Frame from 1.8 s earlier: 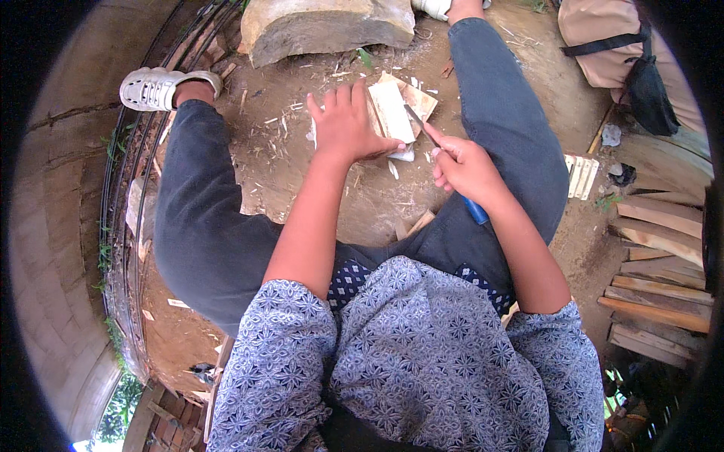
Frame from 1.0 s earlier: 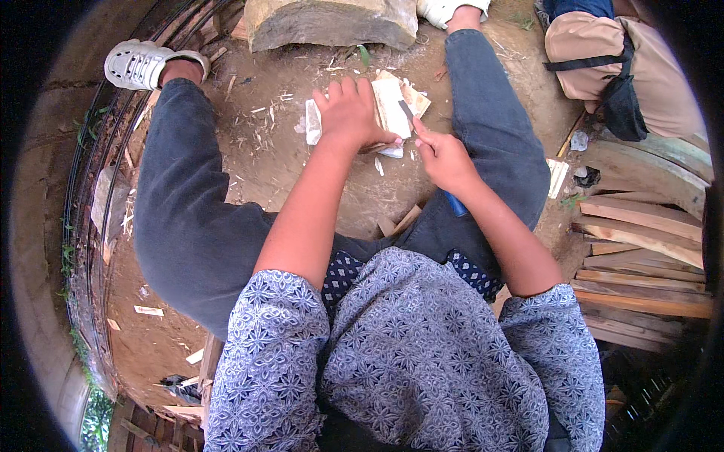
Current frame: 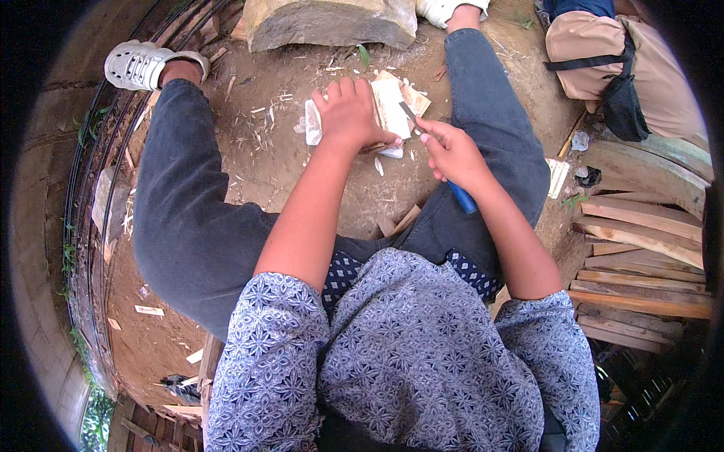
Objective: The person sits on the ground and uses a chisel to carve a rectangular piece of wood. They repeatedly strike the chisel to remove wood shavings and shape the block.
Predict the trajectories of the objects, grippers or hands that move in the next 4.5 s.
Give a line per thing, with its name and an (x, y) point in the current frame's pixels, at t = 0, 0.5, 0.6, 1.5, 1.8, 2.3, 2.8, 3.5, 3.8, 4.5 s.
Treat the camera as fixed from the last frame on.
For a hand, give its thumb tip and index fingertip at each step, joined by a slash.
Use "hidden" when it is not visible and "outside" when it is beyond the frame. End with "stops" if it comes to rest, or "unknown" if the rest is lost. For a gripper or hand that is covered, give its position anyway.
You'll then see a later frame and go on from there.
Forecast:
blue-handled chisel: (437, 155) (436, 158) (435, 157) (434, 154) (436, 155) (419, 149) (433, 138) (428, 156) (414, 121) (432, 144)
right hand: (423, 138)/(416, 122) (422, 145)/(419, 127) (422, 143)/(418, 126) (420, 143)/(417, 126) (422, 140)/(418, 124) (406, 129)/(405, 112) (416, 118)/(412, 100) (416, 137)/(411, 119) (397, 103)/(393, 92) (417, 130)/(411, 113)

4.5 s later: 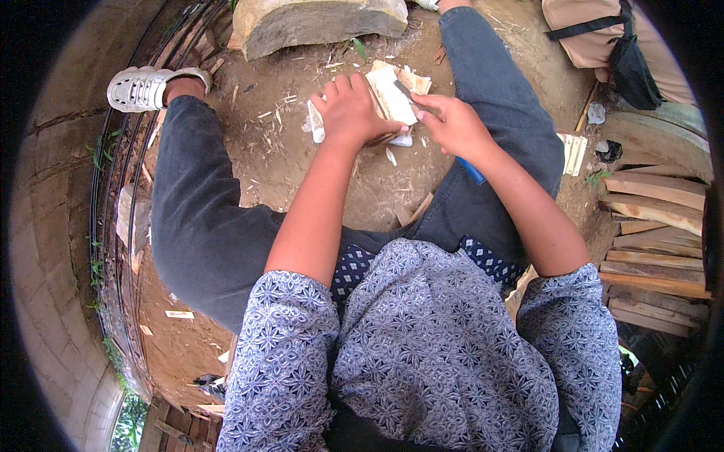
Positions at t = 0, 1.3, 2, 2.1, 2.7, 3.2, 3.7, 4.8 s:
blue-handled chisel: (439, 129) (450, 133) (446, 149) (446, 147) (426, 104) (432, 100) (412, 96) (428, 91)
rectangular block of pale wooden slats: (378, 104) (374, 104) (373, 103) (373, 103) (381, 106) (365, 111) (368, 108) (352, 116)
left hand: (399, 128)/(356, 83) (398, 130)/(354, 86) (396, 130)/(352, 82) (396, 130)/(352, 83) (399, 137)/(359, 88) (380, 123)/(336, 84) (382, 126)/(345, 86) (355, 87)/(334, 91)
right hand: (422, 116)/(414, 100) (432, 117)/(425, 98) (429, 132)/(418, 110) (430, 130)/(419, 111) (411, 83)/(406, 67) (416, 82)/(421, 59) (397, 92)/(401, 60) (415, 76)/(420, 50)

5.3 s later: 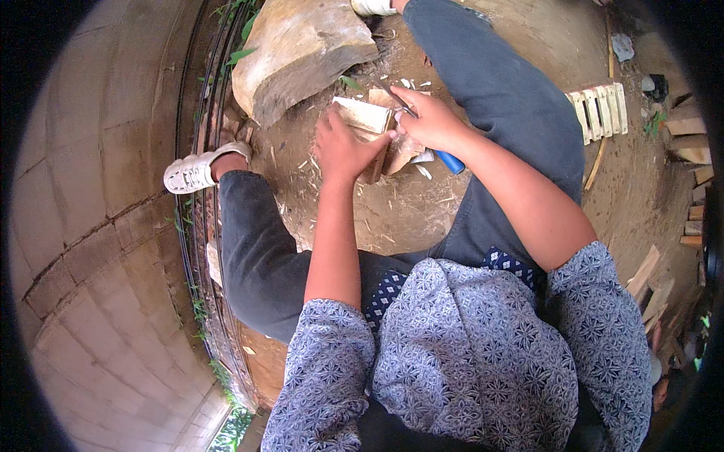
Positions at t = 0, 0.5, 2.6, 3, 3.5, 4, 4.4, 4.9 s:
blue-handled chisel: (421, 125) (418, 132) (385, 125) (386, 120) (383, 114) (370, 110) stops
rectangular block of pale wooden slats: (361, 132) (341, 135) (334, 152) stops
left hand: (384, 135)/(334, 105) (382, 146)/(342, 105) (337, 135)/(333, 136) stops
right hand: (398, 115)/(393, 84) (406, 133)/(390, 110) (387, 129)/(383, 126) (387, 122)/(376, 120) (384, 117)/(373, 115) (368, 111)/(356, 108) (374, 108)/(371, 109) (366, 113)/(365, 111)

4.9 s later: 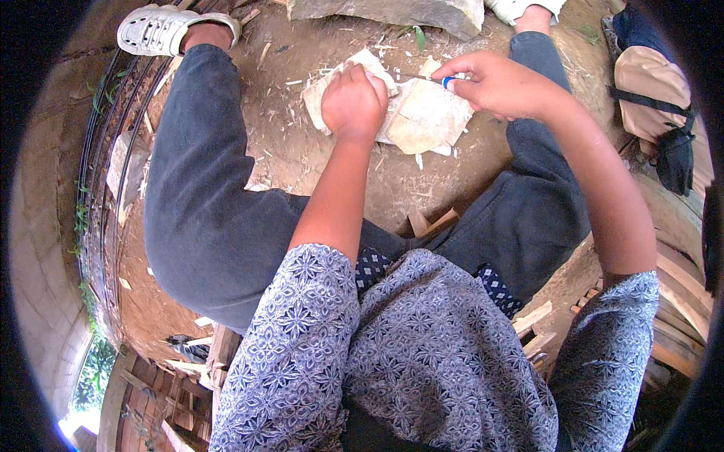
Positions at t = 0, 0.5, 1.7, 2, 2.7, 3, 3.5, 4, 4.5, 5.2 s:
blue-handled chisel: (450, 84) (442, 79) (428, 69) (450, 84) (424, 64) (431, 67) (429, 62) (415, 55) (435, 63) (434, 65)
left hand: (369, 74)/(359, 70) (370, 74)/(360, 74) (357, 73)/(345, 69) (360, 72)/(341, 73) (357, 81)/(336, 81) stops
right hand: (449, 85)/(436, 78) (444, 82)/(432, 74) (421, 78)/(409, 65) (457, 92)/(438, 76) (424, 72)/(416, 64) (433, 76)/(426, 69) (431, 71)/(425, 67) (414, 67)/(408, 60) (433, 70)/(427, 62) (437, 74)/(426, 63)

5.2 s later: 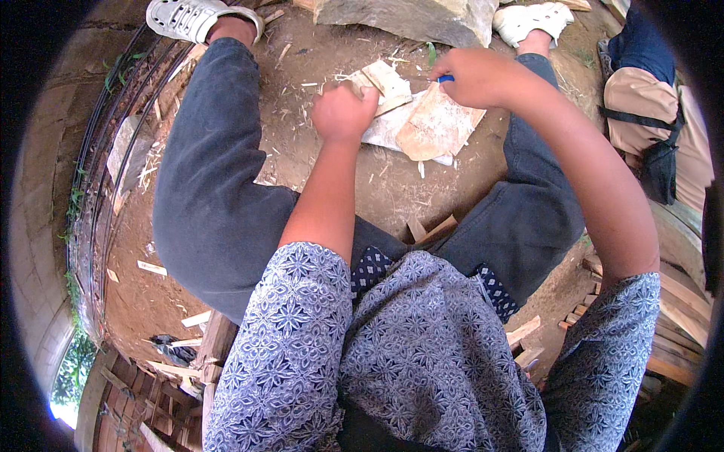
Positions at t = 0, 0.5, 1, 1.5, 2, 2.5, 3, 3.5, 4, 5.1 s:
blue-handled chisel: (446, 79) (435, 72) (421, 68) (437, 70) (441, 72) (455, 59) (444, 71) (448, 73) (447, 84) (488, 73)
rectangular block of pale wooden slats: (370, 92) (371, 92) (372, 92) (371, 92) (371, 91) (373, 92) (371, 91) (371, 91) (368, 91) (413, 88)
left hand: (368, 90)/(347, 90) (370, 89)/(349, 89) (368, 91)/(351, 93) (368, 89)/(349, 89) (370, 89)/(350, 89) (370, 89)/(350, 90) (366, 89)/(349, 92) (366, 90)/(348, 92) (362, 92)/(344, 91) (380, 129)/(417, 80)
right hand: (448, 87)/(439, 77) (438, 80)/(431, 69) (425, 78)/(418, 69) (441, 79)/(433, 70) (443, 78)/(432, 71) (447, 63)/(441, 55) (441, 74)/(435, 67) (445, 77)/(436, 70) (444, 88)/(438, 83) (464, 96)/(473, 88)

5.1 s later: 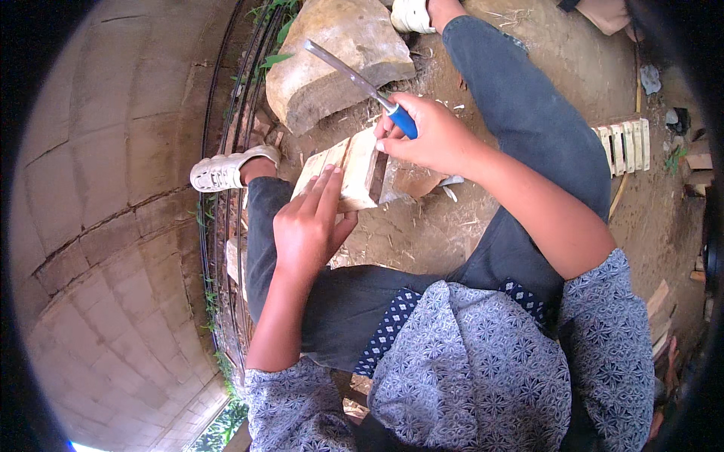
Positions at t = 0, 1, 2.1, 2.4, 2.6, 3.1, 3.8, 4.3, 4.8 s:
blue-handled chisel: (388, 106) (424, 77) (408, 105) (405, 110) (401, 117) (399, 124) (391, 137) (381, 171) (409, 115)
rectangular block of pale wooden slats: (339, 174) (345, 168) (310, 134) (312, 138) (316, 144) (322, 152) (325, 159) (331, 160) (371, 202)
left hand: (346, 210)/(338, 167) (347, 213)/(344, 170) (340, 211)/(290, 142) (333, 214)/(289, 143) (316, 213)/(283, 142) (294, 210)/(286, 143) (274, 202)/(282, 148) (342, 200)/(277, 140) (391, 205)/(374, 161)
right hand: (382, 145)/(389, 129) (389, 96)/(408, 100) (371, 134)/(401, 127) (366, 140)/(399, 135) (365, 148)/(398, 143) (367, 145)/(387, 149) (366, 149)/(370, 167) (365, 166)/(365, 192) (412, 136)/(396, 102)

